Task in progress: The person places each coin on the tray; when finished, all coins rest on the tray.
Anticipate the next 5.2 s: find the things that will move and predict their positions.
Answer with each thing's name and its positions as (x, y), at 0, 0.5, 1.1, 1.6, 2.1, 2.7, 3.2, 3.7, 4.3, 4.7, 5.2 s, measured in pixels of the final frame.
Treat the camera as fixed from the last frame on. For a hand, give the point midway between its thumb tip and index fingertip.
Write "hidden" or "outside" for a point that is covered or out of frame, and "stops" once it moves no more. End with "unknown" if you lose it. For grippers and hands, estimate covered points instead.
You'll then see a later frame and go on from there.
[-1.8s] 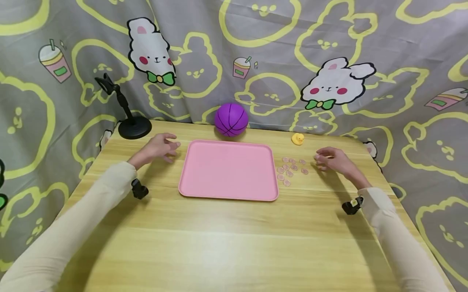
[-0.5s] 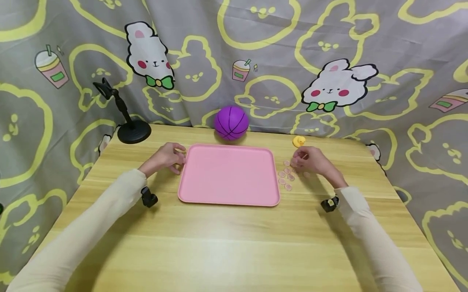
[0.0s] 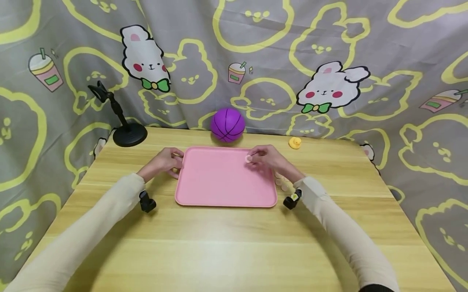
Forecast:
small pinkish coin: (249, 158) (225, 158) (221, 156) stops
small pinkish coin: (290, 165) (290, 165) (290, 165) (290, 165) (290, 165) (290, 165) (290, 165) (290, 164) (286, 156) (267, 150) (240, 152)
right hand: (249, 159) (226, 156) (221, 156) (221, 155) (244, 157) (280, 159) (293, 164) (291, 163) (288, 155) (271, 148) (243, 150)

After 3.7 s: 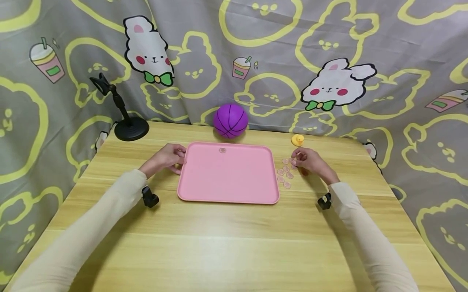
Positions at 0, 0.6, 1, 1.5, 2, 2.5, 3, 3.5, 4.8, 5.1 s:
small pinkish coin: (293, 161) (289, 154) (271, 147) (243, 148) (233, 150) stops
right hand: (294, 161) (291, 153) (274, 145) (246, 146) (235, 149) (235, 150) (248, 146) (277, 149) (287, 159) (284, 153)

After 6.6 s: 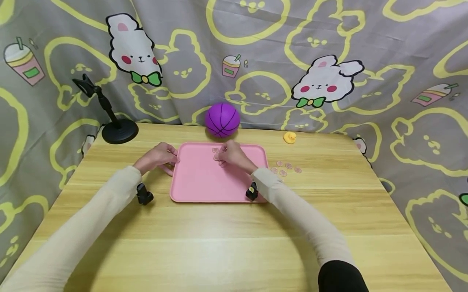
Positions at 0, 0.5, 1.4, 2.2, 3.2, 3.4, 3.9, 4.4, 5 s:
small pinkish coin: (279, 164) (279, 164) hidden hidden (281, 163) (277, 162) (260, 157) (238, 160) (227, 158)
right hand: (217, 158) (218, 159) (245, 149) (281, 155) (281, 163) (277, 161) (261, 157) (240, 158) (228, 157)

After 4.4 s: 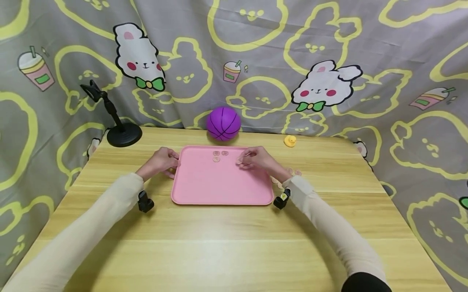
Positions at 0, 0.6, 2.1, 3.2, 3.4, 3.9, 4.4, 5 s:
small pinkish coin: (238, 162) (228, 160) stops
right hand: (241, 160) (229, 160) (243, 154) (273, 158) (279, 158) (290, 162) (294, 168) (291, 169)

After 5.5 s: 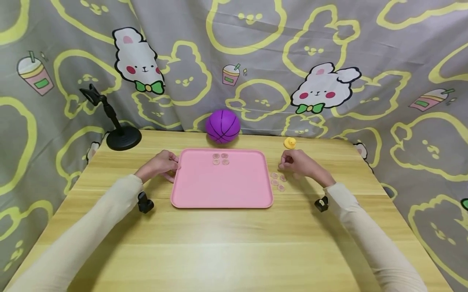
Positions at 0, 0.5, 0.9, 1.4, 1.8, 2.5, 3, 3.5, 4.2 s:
small pinkish coin: (280, 166) (248, 164) (223, 167) (219, 168) stops
right hand: (283, 166) (250, 163) (226, 166) (220, 167) (219, 169) (235, 162) (252, 166) (269, 165) (288, 168)

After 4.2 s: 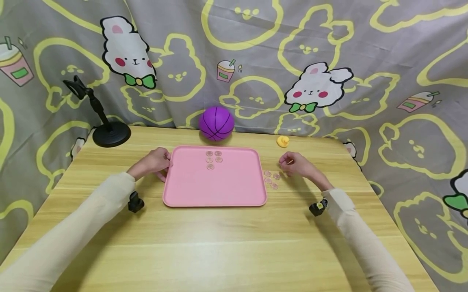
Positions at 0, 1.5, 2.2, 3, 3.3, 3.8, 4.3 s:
small pinkish coin: hidden (257, 160) (230, 165) (224, 166) (220, 167) stops
right hand: (281, 166) (257, 159) (232, 162) (225, 166) (223, 167) (227, 167) (236, 163)

